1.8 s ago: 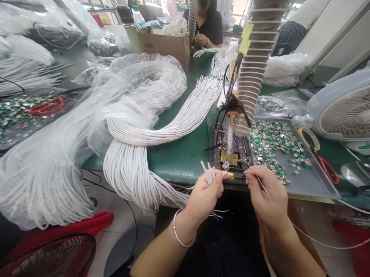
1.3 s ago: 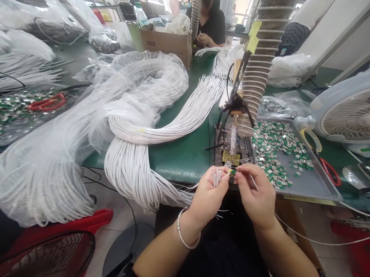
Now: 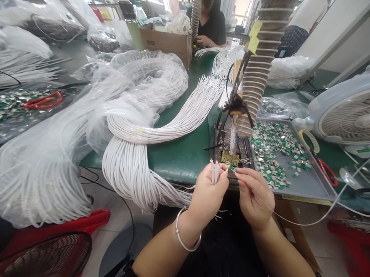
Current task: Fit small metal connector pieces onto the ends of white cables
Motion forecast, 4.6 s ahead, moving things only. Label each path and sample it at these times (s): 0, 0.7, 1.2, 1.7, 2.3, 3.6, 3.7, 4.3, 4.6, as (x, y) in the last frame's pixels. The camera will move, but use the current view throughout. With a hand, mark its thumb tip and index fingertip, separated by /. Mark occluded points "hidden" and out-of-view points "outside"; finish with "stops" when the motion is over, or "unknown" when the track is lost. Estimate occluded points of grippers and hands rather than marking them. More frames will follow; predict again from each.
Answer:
bunch of white cables: (215, 173) (218, 170) (218, 170) (216, 175) (215, 173) (217, 169) (216, 172) (203, 181) (202, 180)
thin solder wire: (257, 195) (258, 196) (258, 196) (256, 196) (257, 193) (259, 192) (259, 192) (266, 205) (256, 207)
left hand: (226, 170)/(227, 171) (228, 167)/(230, 168) (228, 167)/(230, 168) (229, 173)/(229, 176) (230, 174)/(227, 180) (228, 169)/(229, 175) (227, 171)/(229, 176) (221, 176)/(224, 180) (218, 171)/(221, 185)
right hand: (241, 181)/(234, 176) (240, 177)/(234, 172) (239, 177)/(234, 171) (241, 178)/(234, 170) (241, 178)/(237, 170) (239, 176)/(233, 171) (240, 177)/(233, 173) (247, 192)/(242, 185) (244, 194)/(235, 190)

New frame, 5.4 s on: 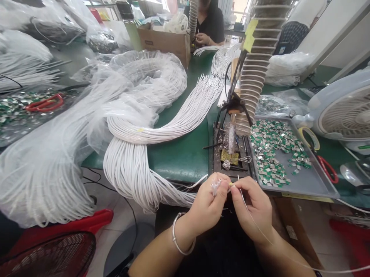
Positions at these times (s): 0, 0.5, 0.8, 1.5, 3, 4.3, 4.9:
bunch of white cables: (215, 187) (213, 182) (211, 177) (215, 177) (213, 171) (213, 168) (217, 176)
thin solder wire: (250, 211) (279, 190) (281, 188) (261, 191) (257, 196) stops
small green and metal connector: hidden hidden hidden (236, 172) (230, 167) (233, 164) (235, 174)
left hand: (227, 181)/(229, 190) (226, 177)/(226, 182) (226, 173)/(226, 178) (229, 173)/(229, 180) (230, 170)/(225, 174) (231, 167)/(227, 169) (231, 173)/(232, 178)
right hand: (234, 188)/(230, 192) (262, 172)/(256, 166) (259, 165)/(253, 162) (243, 176)/(240, 175) (241, 179)/(235, 176) (240, 176)/(233, 172) (241, 175)/(237, 175)

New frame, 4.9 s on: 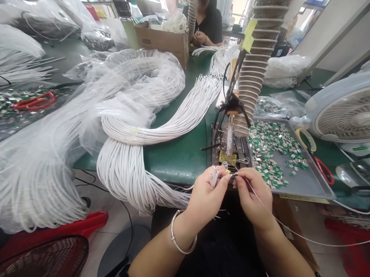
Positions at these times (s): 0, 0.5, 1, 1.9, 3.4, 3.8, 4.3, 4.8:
bunch of white cables: (214, 178) (216, 176) (215, 170) (212, 167) (206, 182) (206, 180) (206, 178) (213, 178)
thin solder wire: (257, 196) (254, 193) (258, 191) (258, 189) (294, 191) (285, 186) (283, 188) (258, 192)
small green and metal connector: (233, 175) (231, 171) (230, 165) (227, 161) hidden hidden hidden hidden
small green and metal connector: hidden hidden hidden hidden hidden hidden (260, 165) (235, 175)
left hand: (229, 175)/(230, 180) (229, 178)/(228, 183) (228, 172)/(227, 177) (226, 169)/(225, 173) (220, 183)/(216, 183) (215, 187)/(216, 182) (218, 176)/(217, 181) (226, 172)/(221, 177)
right hand: (239, 177)/(235, 177) (241, 180)/(235, 170) (242, 180)/(236, 175) (239, 176)/(232, 171) (269, 168)/(262, 166) (261, 166)/(256, 165) (264, 170)/(258, 168) (240, 179)/(238, 177)

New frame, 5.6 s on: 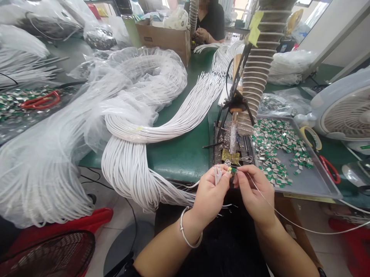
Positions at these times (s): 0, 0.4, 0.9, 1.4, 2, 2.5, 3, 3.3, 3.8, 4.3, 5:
bunch of white cables: (218, 175) (218, 178) (216, 175) (215, 170) (216, 166) (216, 166) (218, 171) (221, 175) (218, 174) (216, 166) (215, 164)
thin solder wire: (258, 190) (258, 191) (257, 193) (260, 194) (261, 191) (261, 192) (264, 195) (259, 193) (257, 195) (261, 188) (262, 188)
small green and metal connector: (234, 169) (234, 172) (234, 172) (231, 166) (235, 163) (236, 163) (236, 169) (235, 172) (232, 170) (231, 162) (230, 160)
left hand: (233, 171)/(231, 176) (232, 174)/(229, 184) (231, 173)/(229, 174) (232, 169)/(228, 170) (233, 165)/(229, 166) (232, 165)/(230, 167) (234, 172)/(232, 173) (232, 173)/(232, 179) (232, 174)/(230, 181) (232, 167)/(230, 173) (231, 165)/(228, 171)
right hand: (239, 174)/(236, 173) (238, 174)/(236, 174) (246, 180)/(240, 169) (245, 181)/(237, 177) (244, 176)/(236, 171) (244, 175)/(236, 171) (247, 177)/(239, 169) (241, 174)/(237, 175) (242, 178)/(236, 171) (243, 175)/(236, 172) (242, 173)/(234, 169)

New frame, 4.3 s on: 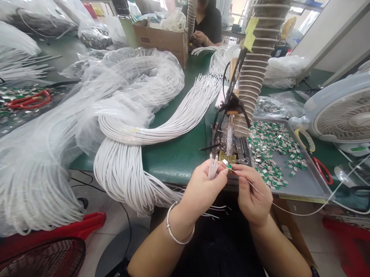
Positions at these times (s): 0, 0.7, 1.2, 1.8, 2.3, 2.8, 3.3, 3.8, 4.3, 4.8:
bunch of white cables: (213, 168) (212, 167) (213, 171) (209, 187) (206, 179) (209, 176) (215, 177) (213, 180) (211, 176) (214, 172)
thin solder wire: (257, 190) (258, 191) (255, 193) (270, 203) (278, 183) (278, 194) (254, 192) stops
small green and metal connector: hidden hidden hidden hidden hidden (252, 165) (231, 172) (229, 172) (226, 169) (230, 166)
left hand: (228, 170)/(226, 176) (227, 167)/(225, 173) (227, 172)/(225, 178) (217, 182)/(221, 184) (219, 178)/(218, 180) (222, 174)/(219, 179) (230, 173)/(223, 180) (225, 176)/(224, 180) (222, 172)/(222, 178) (225, 169)/(225, 175)
right hand: (239, 178)/(232, 174) (238, 176)/(231, 171) (238, 179)/(230, 175) (252, 186)/(243, 179) (257, 160)/(253, 162) (259, 167)/(254, 168) (237, 174)/(232, 176) (237, 175)/(230, 175) (241, 183)/(238, 173) (239, 178)/(231, 174)

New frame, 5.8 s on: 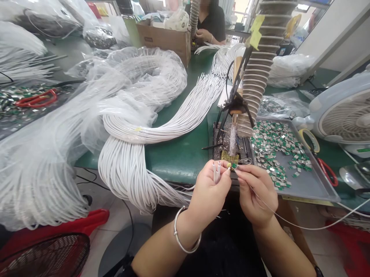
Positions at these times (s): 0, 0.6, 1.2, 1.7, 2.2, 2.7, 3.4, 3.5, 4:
bunch of white cables: (217, 172) (218, 172) (218, 172) (216, 178) (220, 180) (217, 181) (214, 179) (214, 179) (215, 171)
small green and metal connector: (234, 166) (234, 165) (235, 166) (234, 175) (236, 176) (234, 179) (230, 173) (230, 172) (230, 165)
left hand: (228, 169)/(228, 175) (228, 168)/(229, 170) (229, 169)/(229, 170) (230, 175)/(229, 182) (233, 178)/(235, 184) (232, 179)/(232, 186) (231, 180)/(227, 184) (231, 179)/(227, 184) (230, 172)/(226, 177)
right hand: (240, 178)/(234, 172) (239, 176)/(234, 172) (241, 178)/(235, 172) (241, 177)/(235, 174) (242, 179)/(236, 178) (239, 182)/(233, 182) (248, 184)/(244, 174) (246, 184)/(242, 176) (242, 179)/(236, 175)

